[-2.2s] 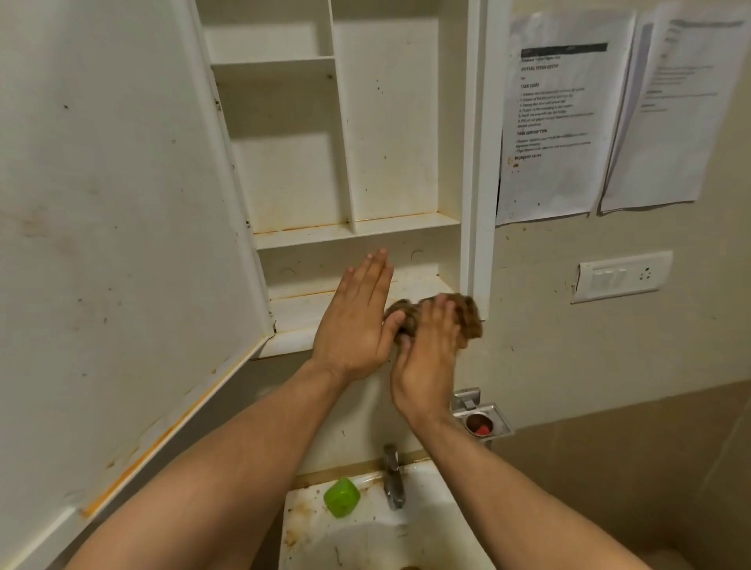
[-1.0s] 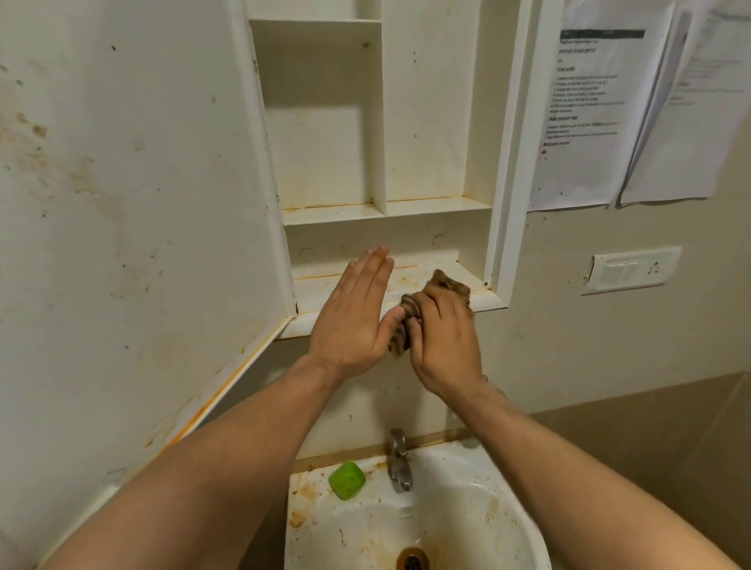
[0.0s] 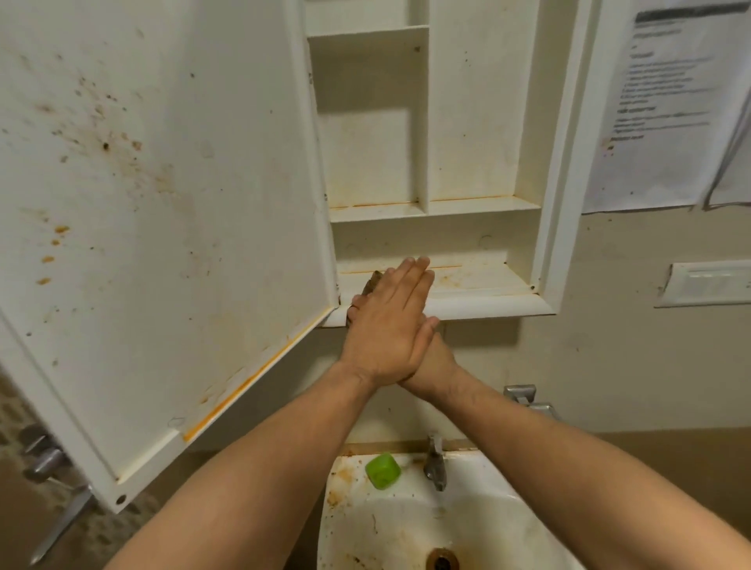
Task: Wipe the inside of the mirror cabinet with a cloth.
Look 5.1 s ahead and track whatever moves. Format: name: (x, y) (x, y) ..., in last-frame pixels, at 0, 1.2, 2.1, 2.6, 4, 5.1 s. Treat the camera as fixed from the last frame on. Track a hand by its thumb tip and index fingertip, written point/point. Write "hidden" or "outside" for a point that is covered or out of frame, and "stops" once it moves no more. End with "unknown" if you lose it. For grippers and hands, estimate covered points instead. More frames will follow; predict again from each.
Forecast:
brown striped cloth: (370, 288) (434, 270) (475, 270) (498, 294) (397, 312) (484, 290)
left hand: (434, 315)/(428, 270) (403, 289)/(387, 253) (401, 294)/(383, 263) (397, 302)/(382, 273) (385, 305)/(372, 277) (405, 255)/(418, 269)
right hand: (379, 348)/(375, 313) (426, 270)/(424, 276) (477, 271)/(491, 276) (527, 313)/(514, 293) (393, 317)/(372, 305) (514, 261)/(495, 273)

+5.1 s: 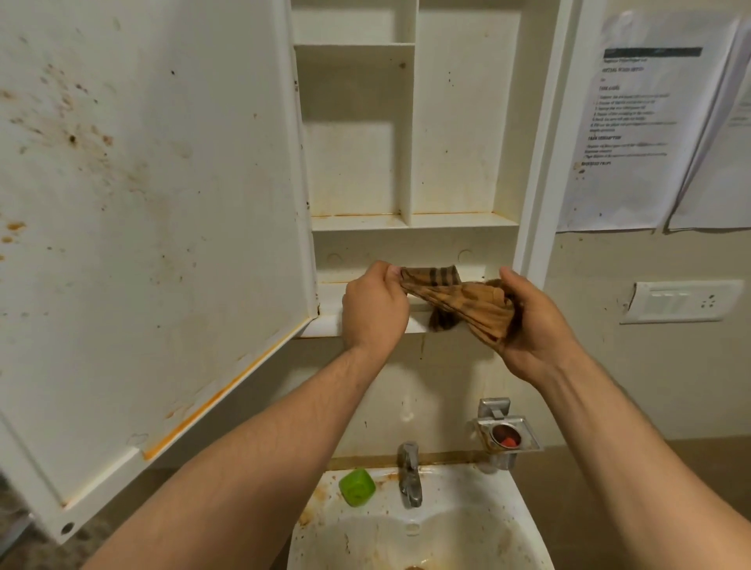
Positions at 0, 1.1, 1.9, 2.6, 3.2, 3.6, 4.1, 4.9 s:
brown striped cloth: (464, 303) (424, 319) (472, 311) (458, 309) (441, 317) (448, 281) (350, 282) (384, 244)
left hand: (387, 266)/(399, 281) (369, 301)/(362, 277) (362, 320)/(352, 296) (376, 327)/(362, 301) (379, 319)/(364, 292) (378, 310)/(358, 279) (358, 290)/(340, 261) (353, 286)/(340, 258)
right hand: (493, 276)/(475, 287) (371, 321)/(367, 324) (439, 324)/(431, 308) (445, 354)/(428, 307) (454, 328)/(431, 301) (449, 271)/(454, 271) (340, 295)/(344, 302) (392, 254)/(408, 237)

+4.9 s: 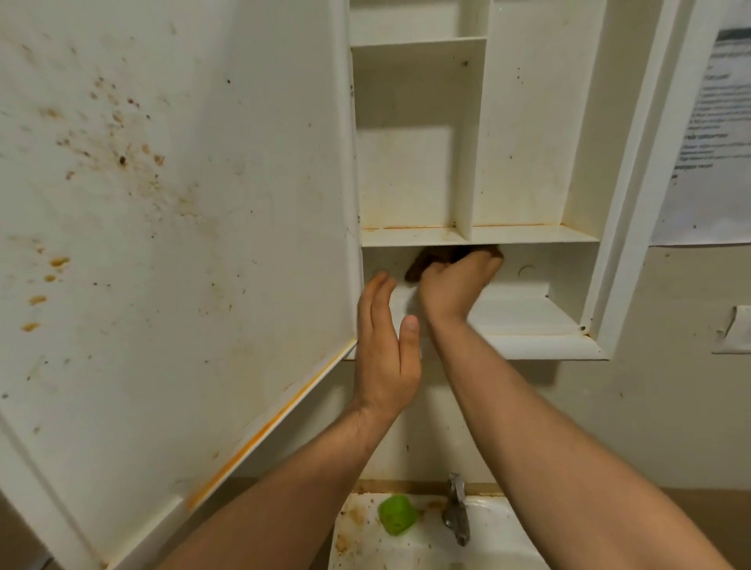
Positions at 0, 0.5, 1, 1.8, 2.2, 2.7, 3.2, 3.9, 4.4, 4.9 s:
brown striped cloth: (437, 259) (423, 264) (517, 273) (368, 273) (368, 261) (376, 286) (467, 327) (394, 307) (527, 330) (490, 356)
left hand: (407, 308)/(391, 275) (420, 307)/(400, 268) (428, 311)/(408, 275) (410, 309)/(392, 272) (406, 323)/(377, 277) (396, 332)/(371, 283) (388, 326)/(368, 281) (409, 328)/(393, 287) (416, 337)/(402, 301) (447, 356)/(430, 319)
right hand: (445, 270)/(463, 251) (421, 290)/(429, 266) (521, 287)/(523, 282) (370, 303)/(372, 302) (363, 280)/(363, 282) (374, 306)/(388, 312) (472, 303)/(458, 322) (390, 303)/(380, 309) (533, 351)/(517, 329) (498, 363)/(475, 330)

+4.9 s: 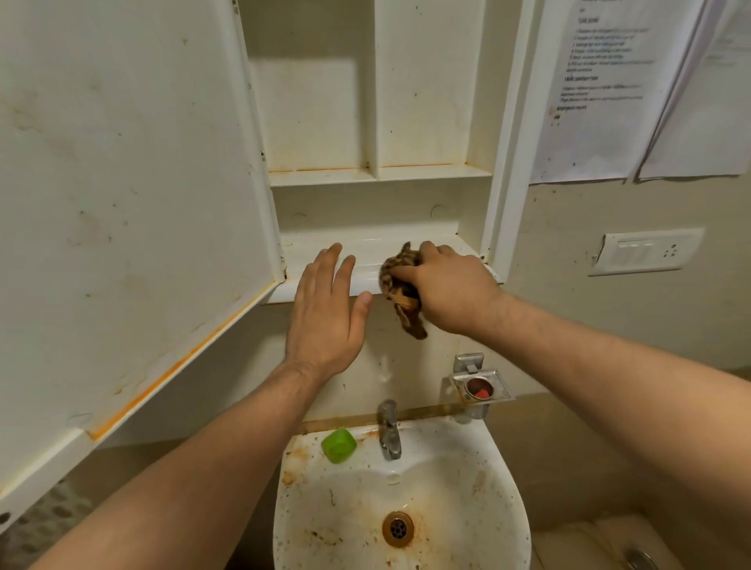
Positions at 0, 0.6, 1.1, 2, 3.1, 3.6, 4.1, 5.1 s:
brown striped cloth: (404, 288) (475, 301) (446, 224) outside outside outside (414, 131) (457, 2)
left hand: (363, 289)/(348, 259) (365, 295)/(342, 258) (377, 269)/(357, 237) (400, 27)/outside (393, 48)/outside (393, 38)/outside (418, 49)/outside (397, 72)/outside
right hand: (410, 293)/(390, 267) (470, 271)/(481, 279) (452, 231)/(447, 211) outside outside outside (392, 136)/(380, 121) (450, 63)/outside

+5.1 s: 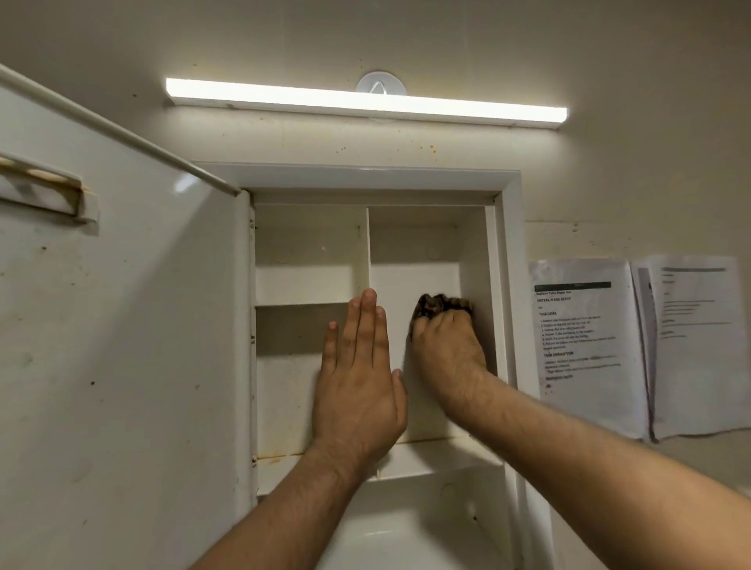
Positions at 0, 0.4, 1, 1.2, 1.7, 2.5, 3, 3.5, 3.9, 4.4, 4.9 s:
brown striped cloth: (439, 309) (426, 341) (429, 431) (404, 430) (391, 339) (396, 436) (422, 436) (383, 440) (418, 469) (390, 427) (441, 439)
left hand: (394, 369)/(371, 307) (389, 370)/(370, 307) (374, 379)/(368, 314) (376, 394)/(369, 328) (384, 456)/(355, 398) (385, 460)/(354, 406) (374, 467)/(349, 417) (375, 468)/(349, 423) (385, 475)/(355, 431) (385, 487)/(355, 434) (380, 500)/(356, 439)
right hand: (440, 350)/(435, 304) (432, 366)/(434, 339) (435, 444)/(458, 451) (404, 452)/(412, 452) (394, 354)/(387, 335) (412, 449)/(394, 430) (442, 424)/(438, 423) (385, 442)/(382, 442) (422, 462)/(410, 455) (394, 422)/(381, 413) (447, 436)/(448, 436)

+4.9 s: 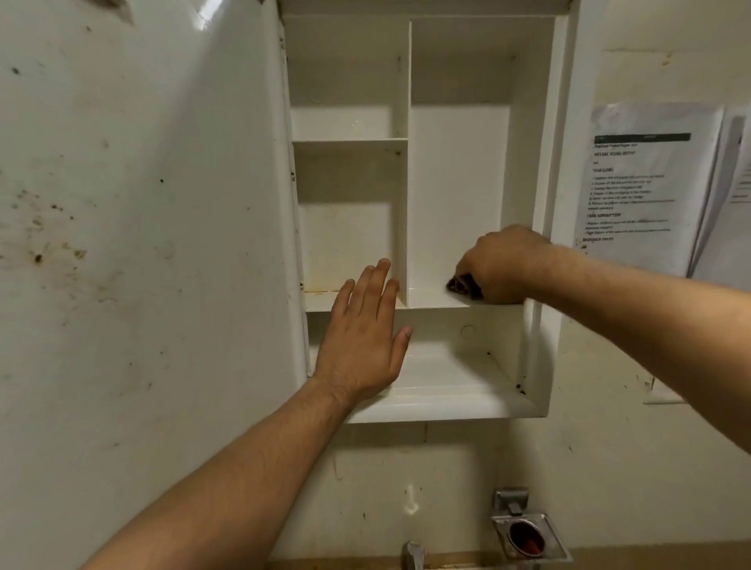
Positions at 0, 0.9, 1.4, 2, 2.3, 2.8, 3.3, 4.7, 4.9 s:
brown striped cloth: (466, 284) (474, 312) (479, 332) (333, 78) (319, 88) (345, 83) (329, 96) (320, 205) (326, 198)
left hand: (407, 324)/(388, 279) (407, 330)/(388, 282) (407, 331)/(391, 284) (364, 220)/(335, 151) (344, 194)/(328, 127) (347, 206)/(331, 199) (337, 201)/(327, 176) (357, 308)/(350, 287) (365, 305)/(351, 287)
right hand: (472, 281)/(473, 283) (484, 311)/(478, 294) (477, 358)/(498, 300) (350, 108)/(331, 41) (340, 101)/(325, 90) (357, 86)/(367, 81) (364, 98)/(337, 78) (322, 263)/(315, 257) (349, 214)/(317, 183)

